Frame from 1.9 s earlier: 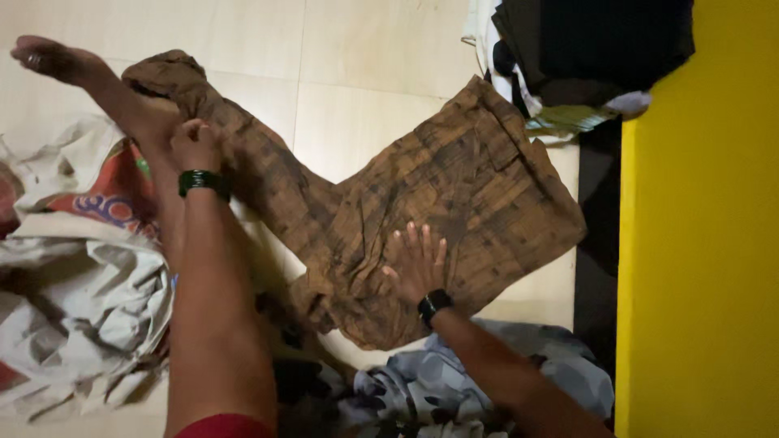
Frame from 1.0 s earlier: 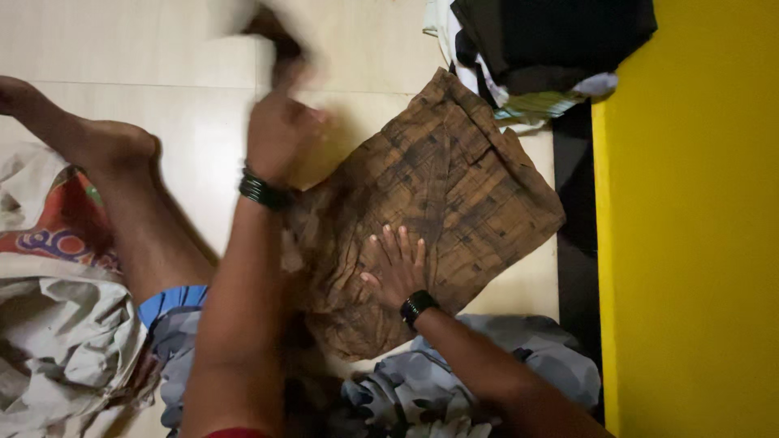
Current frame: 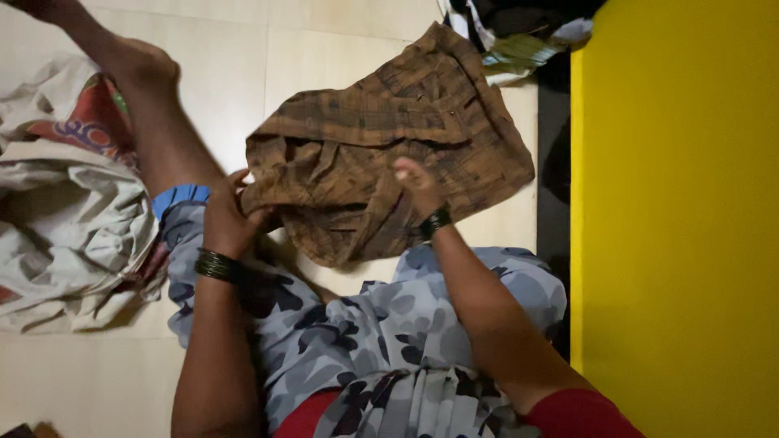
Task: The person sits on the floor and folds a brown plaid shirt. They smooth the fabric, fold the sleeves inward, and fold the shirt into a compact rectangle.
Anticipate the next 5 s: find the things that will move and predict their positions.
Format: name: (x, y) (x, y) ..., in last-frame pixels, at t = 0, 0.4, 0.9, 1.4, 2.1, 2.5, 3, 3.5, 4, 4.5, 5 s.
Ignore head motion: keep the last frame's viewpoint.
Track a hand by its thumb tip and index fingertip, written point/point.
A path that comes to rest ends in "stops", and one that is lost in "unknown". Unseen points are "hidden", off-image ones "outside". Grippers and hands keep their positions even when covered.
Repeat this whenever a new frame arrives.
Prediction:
brown plaid shirt: (392, 152) (374, 149) (362, 157) (361, 147) (361, 140) (361, 147) (364, 146) (364, 142) (358, 125) (360, 129) (354, 128)
left hand: (266, 207)/(241, 172) (286, 228)/(281, 217) (284, 197)/(263, 184) (271, 158)/(235, 137) (270, 155)/(229, 138) (270, 160)/(231, 140) (266, 158)/(227, 137) (271, 154)/(233, 130) (314, 182)/(302, 162) (351, 209)/(334, 173) (348, 210)/(329, 175)
right hand: (400, 171)/(399, 157) (507, 149)/(514, 144) (488, 178)/(508, 186) (441, 146)/(455, 116) (509, 105)/(509, 104) (473, 76)/(480, 87) (541, 68)/(557, 55) (457, 121)/(484, 91) (458, 152)/(464, 143) (463, 100)/(472, 121) (445, 112)/(453, 92)

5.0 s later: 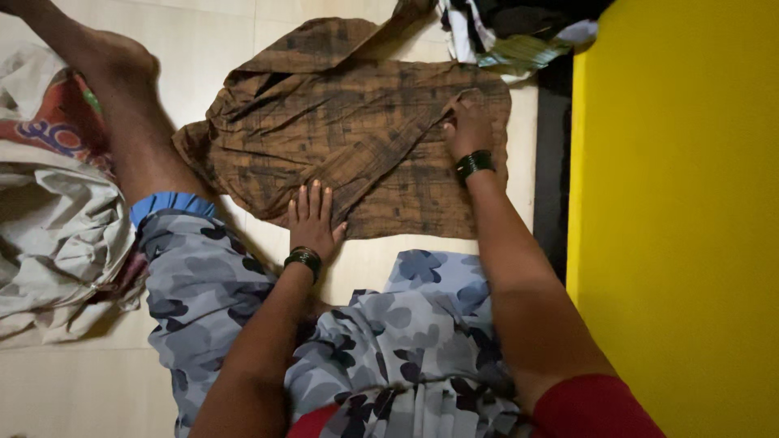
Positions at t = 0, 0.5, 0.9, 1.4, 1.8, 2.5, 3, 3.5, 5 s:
brown plaid shirt: (353, 140) (349, 139) (353, 143) (358, 149) (361, 157) (362, 148) (363, 148) (368, 130) (375, 133)
left hand: (345, 224)/(326, 188) (343, 224)/(326, 187) (332, 222)/(326, 191) (370, 260)/(348, 209) (230, 335)/(257, 296) (333, 264)/(317, 217) (288, 283)/(284, 247) (261, 182)/(253, 157) (318, 173)/(317, 153)
right hand: (447, 126)/(456, 106) (454, 124)/(456, 78) (462, 118)/(463, 103) (391, 284)/(386, 276) (486, 199)/(484, 189) (478, 234)/(483, 207) (498, 207)/(499, 206) (524, 175)/(525, 175) (489, 166)/(504, 151)

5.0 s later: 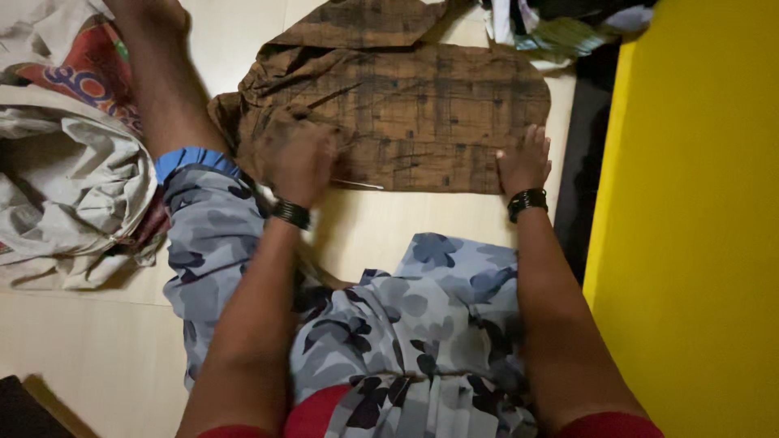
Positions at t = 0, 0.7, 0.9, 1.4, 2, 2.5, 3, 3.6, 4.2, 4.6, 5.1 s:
brown plaid shirt: (387, 112) (382, 116) (382, 115) (378, 111) (378, 105) (375, 104) (385, 120) (393, 145) (388, 144) (391, 141) (392, 133)
left hand: (327, 147)/(327, 127) (249, 142)/(231, 122) (353, 174)/(356, 156) (286, 151)/(284, 136) (310, 165)/(287, 132) (313, 148)/(290, 113) (348, 183)/(330, 148) (355, 165)/(341, 133) (340, 131)/(330, 112) (338, 91)/(329, 64) (344, 87)/(342, 74)
right hand: (499, 155)/(515, 141) (452, 171)/(455, 153) (450, 175)/(413, 164) (474, 164)/(474, 152) (465, 166)/(480, 163) (466, 144)/(499, 123) (457, 169)/(484, 146) (470, 160)/(500, 141) (519, 119)/(528, 114) (530, 90)/(524, 69) (527, 83)/(541, 53)

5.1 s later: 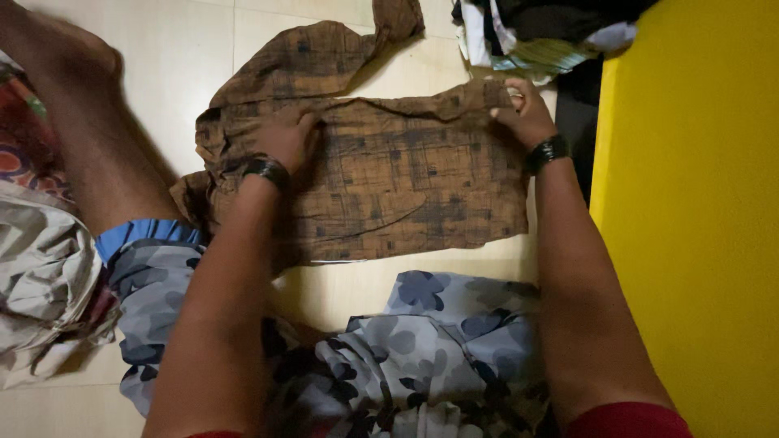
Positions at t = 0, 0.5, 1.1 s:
brown plaid shirt: (365, 170) (363, 173) (371, 189)
left hand: (312, 130)/(310, 117) (269, 131)/(266, 118) (371, 148)/(379, 128)
right hand: (495, 113)/(506, 84) (526, 106)/(523, 100) (549, 146)/(559, 149)

